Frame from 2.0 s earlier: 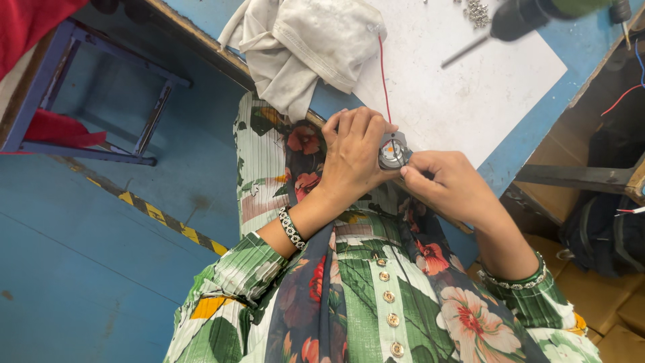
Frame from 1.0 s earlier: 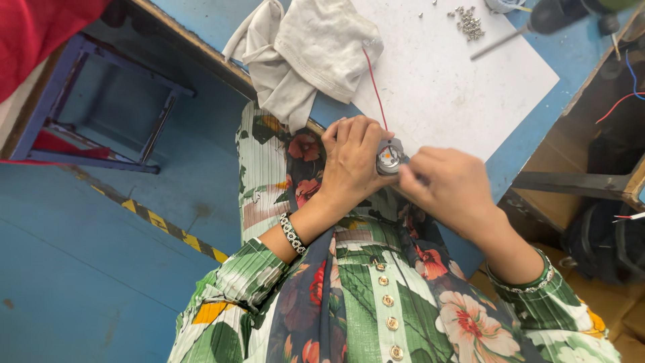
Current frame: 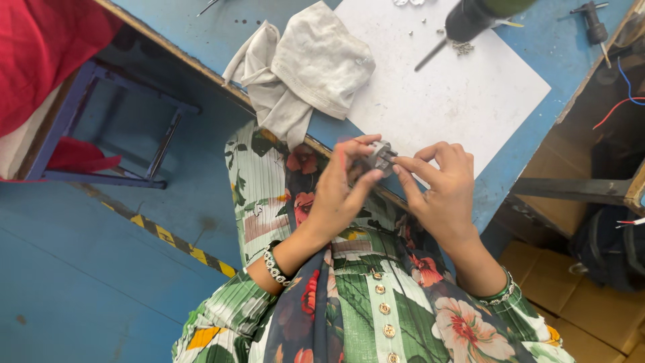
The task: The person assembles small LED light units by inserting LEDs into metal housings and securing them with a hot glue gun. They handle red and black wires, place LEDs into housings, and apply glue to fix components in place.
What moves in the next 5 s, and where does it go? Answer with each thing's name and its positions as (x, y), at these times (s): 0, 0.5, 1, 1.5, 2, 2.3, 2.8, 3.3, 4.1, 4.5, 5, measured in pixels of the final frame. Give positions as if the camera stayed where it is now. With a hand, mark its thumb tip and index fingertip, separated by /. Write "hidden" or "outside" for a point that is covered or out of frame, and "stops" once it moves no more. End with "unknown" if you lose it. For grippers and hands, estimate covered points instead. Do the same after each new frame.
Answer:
left hand: (381, 177)/(368, 151) (381, 178)/(381, 152) (380, 174)/(379, 147) (376, 170)/(375, 142) (376, 170)/(374, 143) (373, 170)/(373, 143) (372, 166)/(371, 140) (364, 163)/(361, 138) (344, 165)/(341, 148) (338, 160)/(332, 154) (304, 163)/(298, 158)
right hand: (397, 170)/(398, 162) (398, 171)/(402, 164) (389, 164)/(394, 159) (401, 162)/(407, 156) (400, 168)/(407, 158) (391, 167)/(395, 161) (403, 161)/(407, 157) (381, 154)/(388, 150) (355, 180)/(389, 128) (370, 169)/(390, 132) (368, 168)/(388, 144)

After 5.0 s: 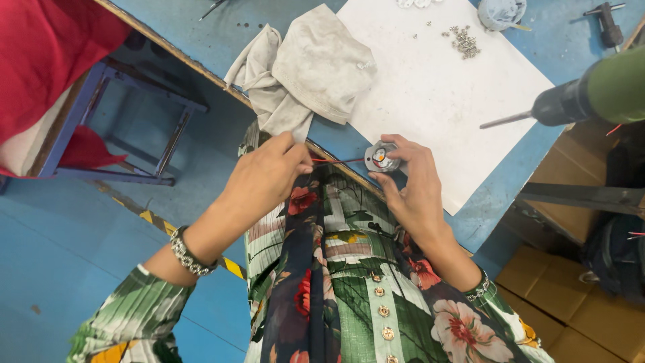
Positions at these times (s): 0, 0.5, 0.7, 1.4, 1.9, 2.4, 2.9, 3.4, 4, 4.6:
round metal LED housing with red and black wires: (383, 157) (377, 159) (374, 160) (385, 146) (389, 150) (393, 143) (390, 149) (391, 164) (392, 163) (391, 152)
left hand: (307, 166)/(300, 161) (284, 174)/(276, 168) (285, 160)/(276, 156) (368, 138)/(368, 122) (381, 151)/(373, 134) (353, 159)/(348, 122) (366, 182)/(366, 159) (369, 174)/(365, 163) (370, 175)/(365, 160) (363, 169)/(360, 151)
right hand: (371, 172)/(392, 149) (371, 176)/(379, 153) (370, 177)/(377, 154) (375, 160)/(399, 129) (384, 164)/(393, 135) (384, 159)/(400, 142) (388, 165)/(391, 152) (383, 179)/(392, 167) (384, 177)/(394, 165) (405, 170)/(416, 161)

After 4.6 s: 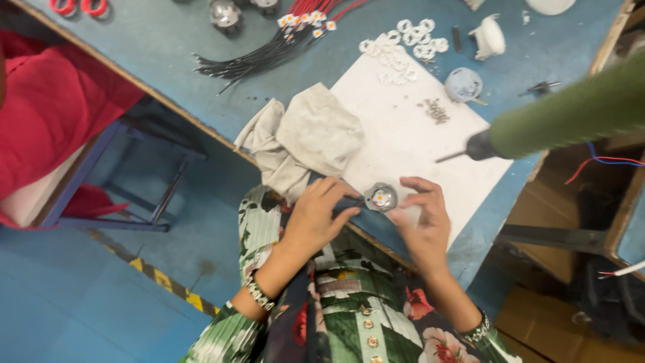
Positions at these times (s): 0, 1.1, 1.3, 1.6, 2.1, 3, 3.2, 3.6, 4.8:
round metal LED housing with red and black wires: (381, 198) (378, 200) (379, 199) (379, 199) (379, 199) (387, 202) (385, 207) (386, 211) (393, 197)
left hand: (357, 211)/(354, 196) (351, 210)/(348, 197) (355, 214)/(357, 203) (363, 228)/(370, 219) (363, 237)/(366, 232) (377, 197)/(376, 185) (380, 202)/(380, 191) (381, 205)/(379, 192) (369, 204)/(366, 183)
right hand: (394, 213)/(403, 205) (374, 228)/(380, 197) (371, 249)/(379, 209) (370, 261)/(374, 226) (372, 265)/(374, 235) (386, 217)/(392, 189) (387, 220)/(391, 196) (384, 218)/(390, 197) (384, 209)/(404, 191)

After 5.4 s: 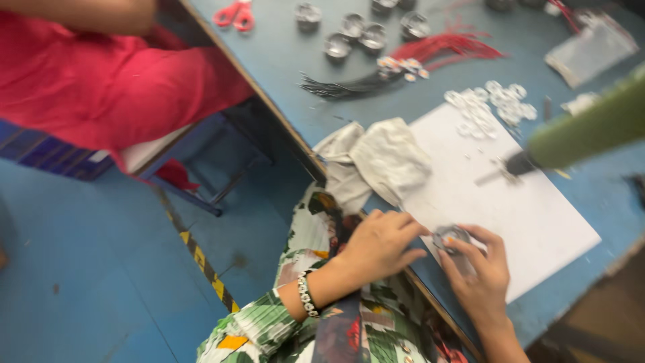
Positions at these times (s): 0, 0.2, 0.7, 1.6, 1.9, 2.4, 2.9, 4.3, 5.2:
round metal LED housing with red and black wires: (450, 240) (451, 242) (460, 249) (452, 256) (455, 251) (458, 252) (463, 251) (460, 257) (462, 258)
left hand: (422, 255)/(425, 235) (427, 252)/(431, 230) (436, 253)/(430, 239) (434, 253)/(425, 253) (431, 246)/(431, 247) (433, 238)/(438, 239) (430, 238)/(441, 237) (429, 249)/(429, 244) (431, 252)/(429, 246)
right hand: (441, 251)/(448, 238) (444, 253)/(451, 241) (449, 257)/(464, 245) (439, 262)/(455, 244) (437, 259)/(466, 241) (453, 254)/(443, 231) (453, 250)/(450, 237) (457, 256)/(456, 242) (461, 255)/(462, 245)

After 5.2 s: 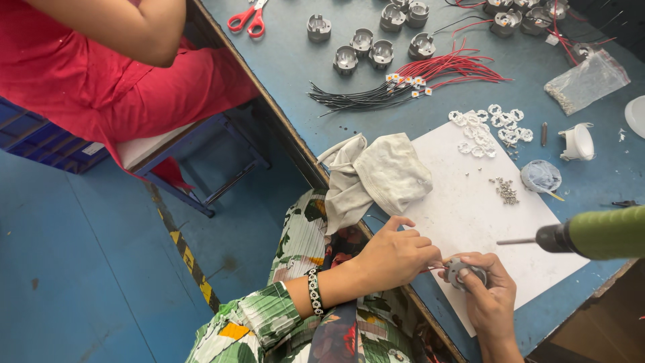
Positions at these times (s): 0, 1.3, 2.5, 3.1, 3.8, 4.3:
round metal LED housing with red and black wires: (465, 273) (460, 275) (498, 288) (494, 293) (479, 160) (550, 105)
left hand: (434, 266)/(432, 260) (434, 259)/(433, 253) (404, 218)/(391, 215) (462, 305)/(489, 267) (446, 175)/(446, 156) (506, 105)/(509, 82)
right hand: (463, 271)/(463, 261) (481, 258)/(462, 252) (497, 273)/(469, 265) (497, 274)/(471, 257) (478, 273)/(470, 248) (449, 273)/(451, 257)

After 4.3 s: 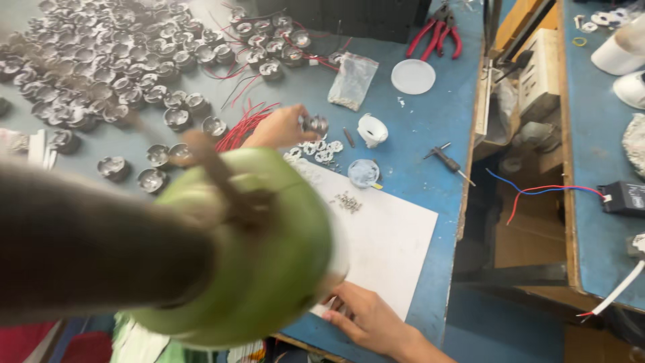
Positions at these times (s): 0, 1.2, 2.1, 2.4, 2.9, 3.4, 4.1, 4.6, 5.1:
round metal LED housing with red and black wires: (314, 125) (290, 64) stops
left hand: (297, 137)/(287, 119) outside outside outside outside outside outside outside (99, 301)/(95, 289)
right hand: (328, 316)/(326, 296) outside outside outside outside outside outside outside (360, 288)/(361, 290)

